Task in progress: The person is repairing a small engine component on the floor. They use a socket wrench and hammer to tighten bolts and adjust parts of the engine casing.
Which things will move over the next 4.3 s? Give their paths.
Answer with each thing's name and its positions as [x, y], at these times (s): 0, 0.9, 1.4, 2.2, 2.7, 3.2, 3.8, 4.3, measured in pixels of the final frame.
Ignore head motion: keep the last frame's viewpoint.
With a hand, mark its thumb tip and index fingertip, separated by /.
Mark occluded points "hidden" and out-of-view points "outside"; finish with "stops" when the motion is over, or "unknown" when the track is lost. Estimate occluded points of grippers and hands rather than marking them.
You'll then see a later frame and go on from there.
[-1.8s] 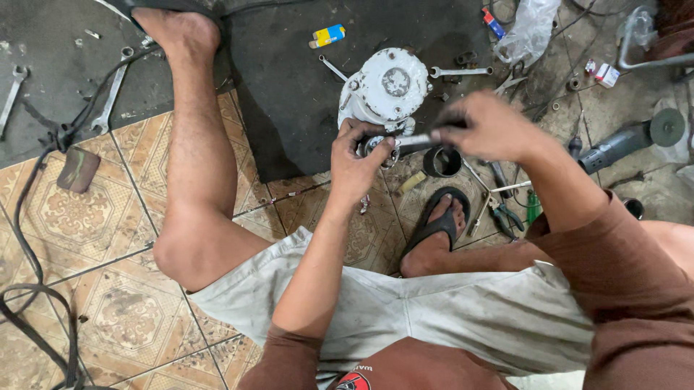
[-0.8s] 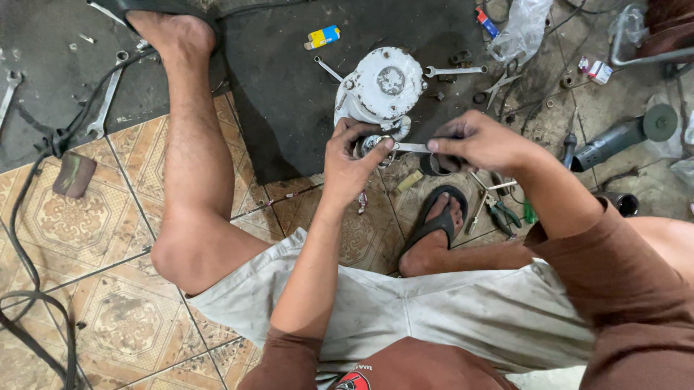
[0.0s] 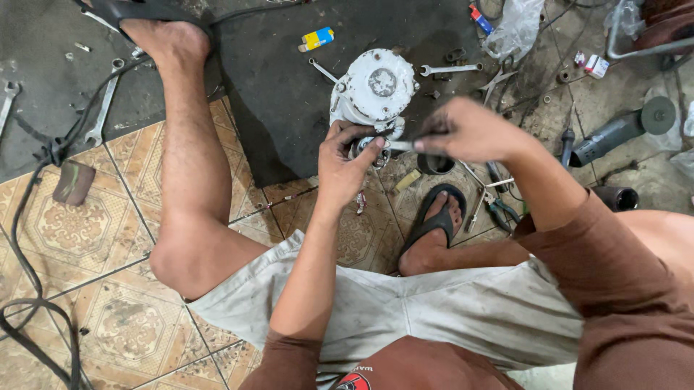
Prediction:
silver combination wrench: [414, 146] [439, 142] [444, 153] [433, 157] [428, 160] [426, 162] [425, 164] [421, 167]
left hand: [382, 143]/[375, 132] [388, 151]/[369, 134] [370, 160]/[369, 135] [366, 160]/[359, 131] [373, 159]/[369, 134] [377, 154]/[369, 130] [360, 151]/[373, 137] [374, 152]/[370, 133]
right hand: [418, 152]/[420, 149] [435, 167]/[426, 154] [442, 174]/[435, 161] [431, 176]/[427, 167] [427, 179]/[424, 168] [427, 182]/[425, 172] [426, 180]/[426, 169] [423, 184]/[420, 173]

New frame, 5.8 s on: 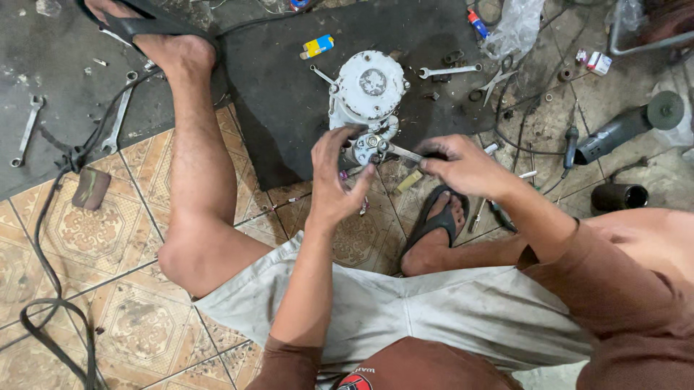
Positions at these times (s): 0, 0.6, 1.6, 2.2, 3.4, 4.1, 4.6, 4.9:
silver combination wrench: [414, 158] [407, 169] [405, 175] [409, 130] [404, 168] [407, 130] [399, 176] [411, 151]
left hand: [375, 166]/[352, 127] [392, 149]/[362, 128] [393, 148]/[361, 128] [392, 150]/[361, 130] [392, 152]/[361, 132] [391, 147]/[362, 131] [388, 149]/[360, 130] [396, 149]/[361, 130]
right hand: [422, 164]/[416, 154] [393, 161]/[392, 165] [396, 165]/[393, 173] [402, 138]/[414, 126] [400, 168]/[403, 176] [403, 139]/[413, 127] [392, 174]/[387, 175] [414, 151]/[415, 148]

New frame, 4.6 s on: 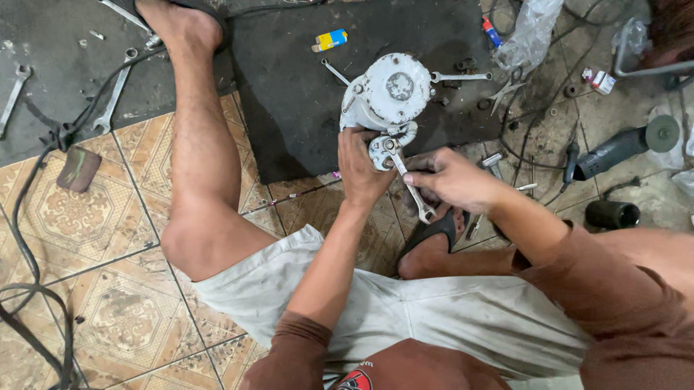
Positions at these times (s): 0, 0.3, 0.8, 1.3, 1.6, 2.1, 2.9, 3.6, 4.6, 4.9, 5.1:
silver combination wrench: [408, 180] [421, 156] [421, 135] [418, 164] [421, 151] [420, 134] [435, 144] [432, 146] [430, 147] stops
left hand: [398, 152]/[374, 131] [406, 153]/[375, 131] [401, 151]/[374, 129] [404, 151]/[373, 130] [401, 154]/[374, 130] [400, 153]/[372, 129] [395, 149]/[378, 140] [390, 154]/[379, 132] [384, 157]/[384, 140] [381, 152]/[384, 136] [386, 157]/[376, 135]
right hand: [401, 177]/[395, 178] [425, 156]/[425, 153] [417, 138]/[432, 125] [419, 166]/[421, 171] [421, 152]/[425, 144] [416, 135]/[427, 127] [431, 145]/[427, 147] [430, 147]/[429, 143] [427, 152]/[428, 145] stops

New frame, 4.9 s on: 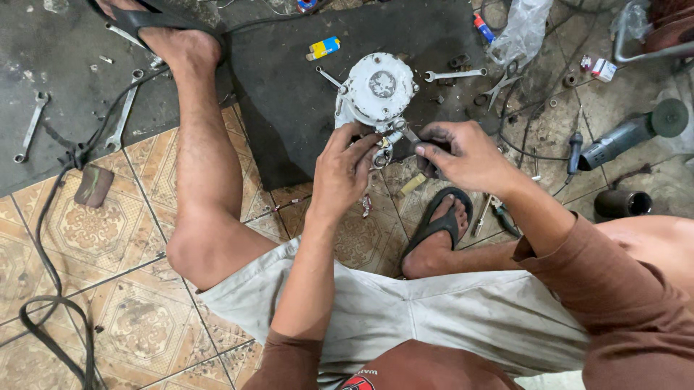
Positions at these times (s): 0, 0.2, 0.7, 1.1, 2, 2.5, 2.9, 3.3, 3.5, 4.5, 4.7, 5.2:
white starter motor: [375, 104] [376, 105] [375, 105] [375, 105] [368, 101] [364, 111] [361, 115] [360, 118] [362, 116] [373, 101] stops
silver combination wrench: [420, 145] [419, 147] [419, 152] [424, 147] [558, 151] [494, 179] [458, 195] [462, 205] [462, 205] hidden hidden hidden
three-way socket wrench: [489, 197] [489, 197] [489, 197] [489, 197] [489, 197] [489, 197] [489, 197] [491, 194] [492, 195] [426, 133] [423, 132] [416, 136]
left hand: [374, 152]/[375, 136] [379, 156]/[367, 136] [379, 156]/[373, 136] [379, 154]/[372, 135] [373, 144]/[363, 131] [348, 152]/[350, 140] [375, 178]/[349, 148] [373, 179]/[348, 149] [375, 177]/[351, 146] [360, 176]/[346, 157] [364, 182]/[352, 165] [414, 176]/[387, 143]
right hand: [420, 151]/[421, 144] [418, 152]/[420, 145] [417, 155]/[417, 147] [426, 152]/[425, 145] [546, 158]/[546, 151] [452, 205]/[456, 200] [464, 200]/[465, 194] [486, 194]/[492, 188] [477, 196]/[486, 189] [432, 146]/[419, 138] [431, 149]/[414, 141] [428, 143]/[410, 138]

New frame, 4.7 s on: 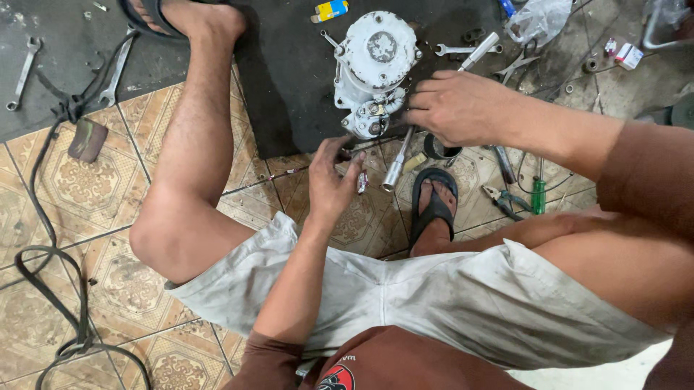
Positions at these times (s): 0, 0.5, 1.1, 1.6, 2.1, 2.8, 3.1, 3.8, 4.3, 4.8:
three-way socket wrench: [425, 108] [416, 112] [414, 112] [427, 126] [419, 133] [404, 126] [414, 126] [405, 122] stops
left hand: [361, 157]/[350, 138] [413, 155]/[387, 117] [408, 133]/[407, 101] [418, 135]/[415, 117] [414, 134]/[413, 115] [403, 127]/[406, 116] [412, 140]/[404, 132] [408, 132]/[400, 118] [407, 126]/[400, 109] [422, 136]/[402, 124]
right hand: [433, 127]/[416, 118] [429, 120]/[411, 113] [447, 124]/[451, 114] [475, 123]/[479, 117] [470, 144]/[473, 139] [426, 137]/[402, 124] [417, 143]/[434, 124] [437, 136]/[430, 126] [428, 135]/[407, 121] [406, 128]/[425, 119]

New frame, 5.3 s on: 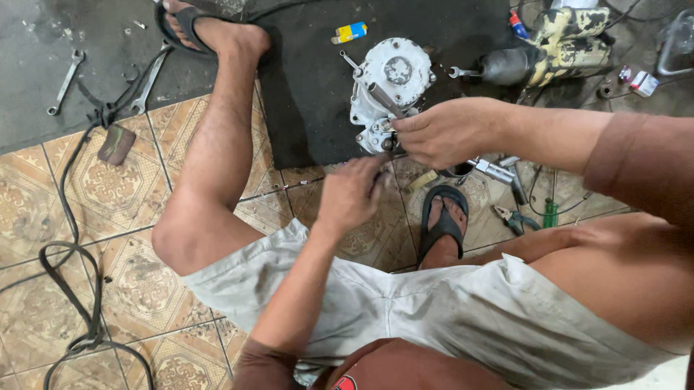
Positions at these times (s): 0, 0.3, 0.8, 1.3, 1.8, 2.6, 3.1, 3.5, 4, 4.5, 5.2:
white starter motor: [390, 91] [390, 91] [398, 96] [404, 101] [396, 87] [398, 87] [399, 88] [401, 90] [404, 93] [402, 94] [391, 92]
three-way socket wrench: [423, 135] [427, 135] [431, 150] [445, 153] [432, 135] [438, 133] [431, 132] [431, 136] [430, 142] [422, 138] [428, 150]
left hand: [385, 176]/[386, 153] [378, 145]/[357, 25] [412, 135]/[372, 103] [410, 126]/[367, 100] [414, 128]/[366, 94] [406, 137]/[362, 99] [400, 138]/[365, 101] [399, 133]/[363, 103] [398, 135]/[363, 105] [404, 146]/[365, 105] [380, 116]/[427, 64]
right hand: [428, 150]/[414, 140] [437, 144]/[433, 135] [437, 167]/[447, 161] [434, 162]/[438, 157] [424, 147]/[430, 144] [423, 141]/[427, 136] [395, 146]/[411, 135] [396, 147]/[412, 136] [397, 140]/[413, 140] [400, 144]/[416, 135] [420, 163]/[430, 156]

